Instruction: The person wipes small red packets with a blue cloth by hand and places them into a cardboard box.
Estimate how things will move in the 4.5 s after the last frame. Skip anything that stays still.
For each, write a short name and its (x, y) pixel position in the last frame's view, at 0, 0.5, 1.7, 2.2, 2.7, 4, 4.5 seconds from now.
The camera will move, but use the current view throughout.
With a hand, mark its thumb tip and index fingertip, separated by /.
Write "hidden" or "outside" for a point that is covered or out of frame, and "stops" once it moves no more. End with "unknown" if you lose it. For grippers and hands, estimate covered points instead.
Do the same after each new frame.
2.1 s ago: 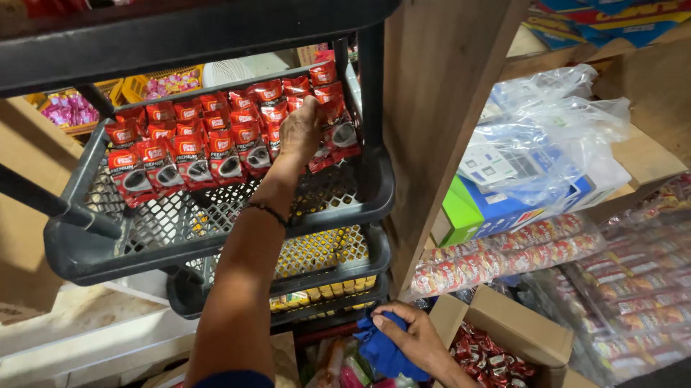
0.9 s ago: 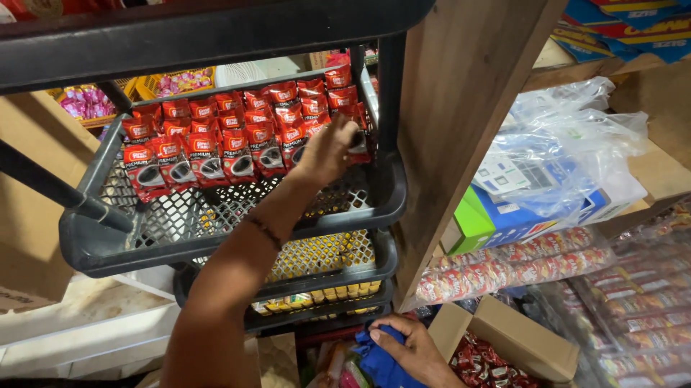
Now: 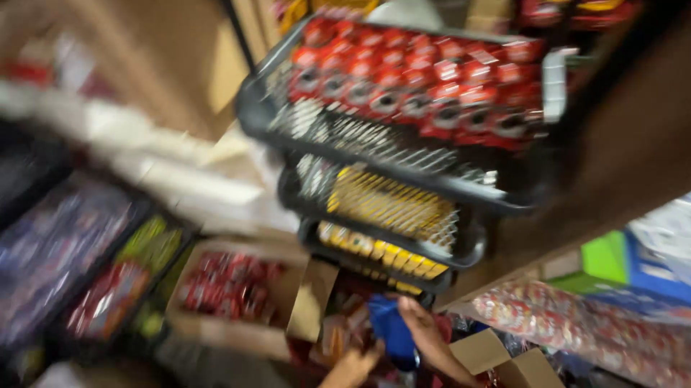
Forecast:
blue cloth: (393, 330) (359, 362) hidden (319, 366) (288, 348) (379, 370) outside
small red coffee packet: hidden hidden hidden (218, 315) (304, 305) (363, 330) (377, 358)
left hand: (378, 348)/(378, 331) (344, 382)/(349, 376) (210, 298)/(212, 296) (201, 311)/(224, 302) (283, 322)/(307, 306) (347, 336)/(374, 315) (361, 342)/(385, 323)
right hand: (402, 307)/(392, 301) (352, 361)/(351, 348) unknown

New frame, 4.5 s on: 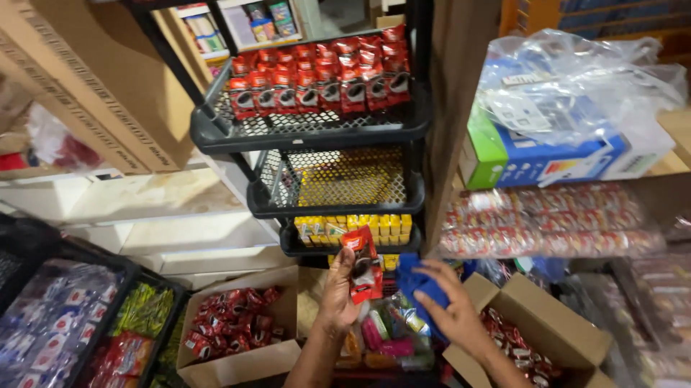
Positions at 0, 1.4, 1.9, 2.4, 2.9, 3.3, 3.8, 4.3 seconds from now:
blue cloth: (419, 286) (392, 288) (414, 278) (395, 259) (395, 240) (409, 234) (406, 278) (403, 262)
small red coffee packet: (362, 264) (370, 265) (383, 277) (385, 287) (393, 286) (390, 272) (371, 263) (373, 265)
left hand: (346, 252)/(363, 241) (359, 263)/(369, 241) (368, 256)/(382, 244) (360, 251)/(384, 237) (381, 265)/(387, 244) (374, 253)/(385, 242) (354, 246)/(374, 236) (362, 243)/(378, 231)
right hand: (414, 296)/(412, 271) (399, 309)/(379, 287) (404, 271)/(403, 248) (392, 285)/(386, 259) (396, 256)/(385, 235) (405, 244)/(402, 223) (412, 291)/(395, 277) (419, 283)/(395, 263)

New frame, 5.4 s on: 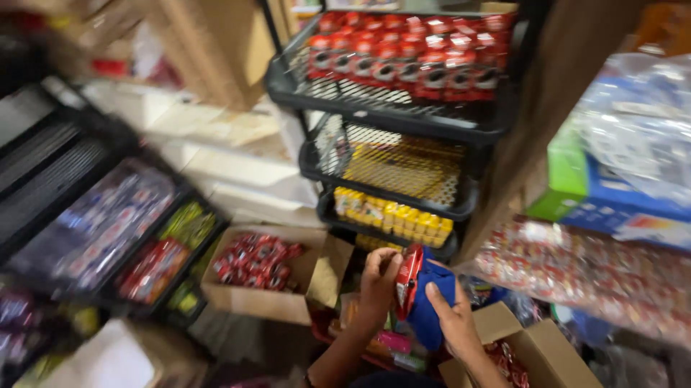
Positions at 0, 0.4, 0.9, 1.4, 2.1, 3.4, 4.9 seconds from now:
blue cloth: (432, 302) (422, 269) (411, 285) (384, 164) (363, 88) (364, 93) (380, 240)
small red coffee packet: (408, 280) (400, 255) (370, 208) (347, 119) (330, 51) (330, 56) (328, 70)
left hand: (395, 261)/(400, 256) (401, 270)/(398, 249) (356, 205)/(367, 199) (337, 118)/(342, 112) (311, 62)/(317, 57) (335, 85)/(335, 91) (361, 235)/(357, 238)
right hand: (431, 288)/(430, 268) (411, 292)/(414, 260) (395, 267)/(401, 277) (361, 145)/(364, 147) (347, 66)/(354, 65) (343, 69)/(349, 65) (389, 238)/(399, 227)

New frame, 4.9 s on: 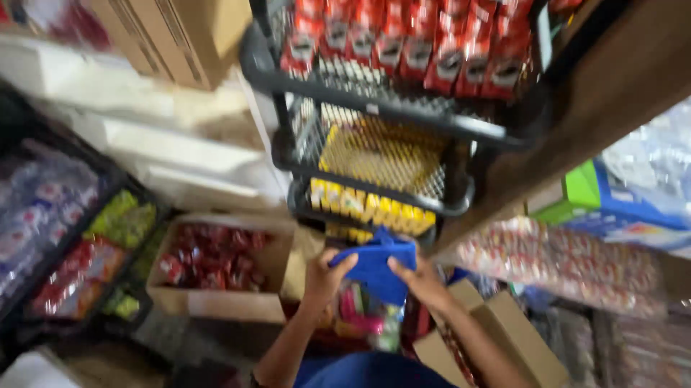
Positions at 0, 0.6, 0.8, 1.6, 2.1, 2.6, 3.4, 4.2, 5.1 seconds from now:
blue cloth: (378, 266) (394, 309) (402, 307) (402, 307) (414, 332) (424, 334) (417, 320) (429, 319) (414, 331)
left hand: (356, 263)/(350, 264) (386, 297)/(372, 287) (387, 310)/(374, 293) (397, 272)/(380, 263) (406, 275)/(394, 276) (406, 275)/(400, 258) (405, 295)/(395, 290) (417, 344)/(415, 314) (398, 289)/(424, 314)
right hand: (390, 265)/(396, 249) (410, 293)/(410, 278) (414, 299)/(414, 280) (402, 343)/(409, 275) (417, 309)/(409, 306) (427, 341)/(418, 319) (442, 323)/(455, 297) (461, 303)/(455, 297) (409, 368)/(407, 327)

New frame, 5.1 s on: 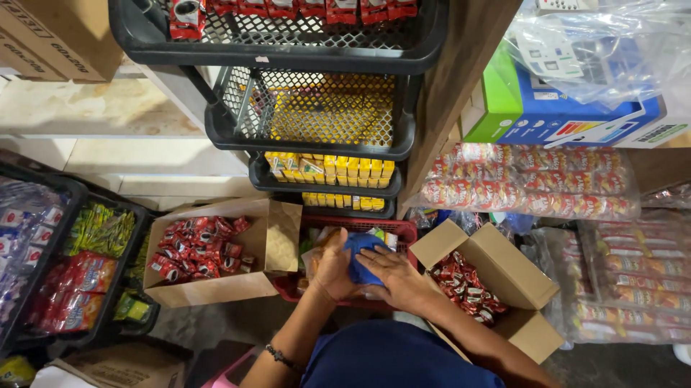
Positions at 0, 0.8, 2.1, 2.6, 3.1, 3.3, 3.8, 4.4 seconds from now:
blue cloth: (365, 258) (394, 263) (385, 245) (367, 252) (300, 264) (275, 265) (348, 291) (328, 293)
left hand: (344, 224)/(374, 241) (367, 276)/(367, 264) (377, 245)/(381, 241) (355, 258)/(360, 246) (274, 285)/(280, 277) (236, 299)/(247, 292) (185, 275)/(173, 274) (173, 261)/(173, 266)
right hand: (362, 291)/(357, 256) (414, 221)/(401, 227) (412, 246)/(377, 235) (379, 244)/(367, 245) (306, 260)/(302, 261) (273, 263)/(270, 259) (350, 294)/(349, 279) (331, 294)/(331, 282)

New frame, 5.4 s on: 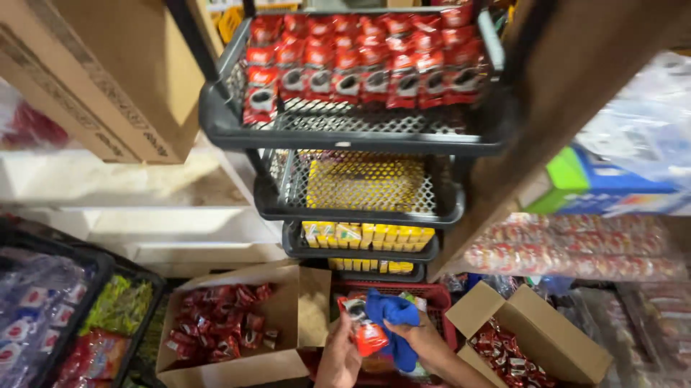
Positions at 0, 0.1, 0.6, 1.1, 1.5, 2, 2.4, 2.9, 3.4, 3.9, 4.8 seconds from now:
blue cloth: (394, 325) (410, 328) (433, 324) (447, 287) (378, 364) (471, 283) (377, 284) (396, 274) (378, 319) (489, 315) (518, 321)
small red coffee packet: (362, 324) (370, 326) (393, 327) (425, 329) (362, 271) (357, 287) (349, 289) (356, 292) (355, 259) (406, 294) (413, 300)
left hand: (345, 318)/(358, 307) (350, 314)/(369, 309) (422, 340)/(415, 287) (388, 273)/(423, 282) (340, 256)/(375, 253) (359, 289)/(361, 257) (370, 312)/(362, 270) (360, 281)/(364, 262) (336, 250)/(373, 257) (387, 266)/(391, 248) (406, 281)/(427, 269)
right hand: (389, 324)/(387, 315) (408, 326)/(404, 317) (423, 368)/(424, 326) (446, 319)/(436, 276) outside/(369, 362) (458, 299)/(465, 254) (370, 309)/(368, 266) (392, 288)/(388, 258) (381, 358)/(367, 319) (479, 332)/(475, 291) (486, 346)/(505, 304)

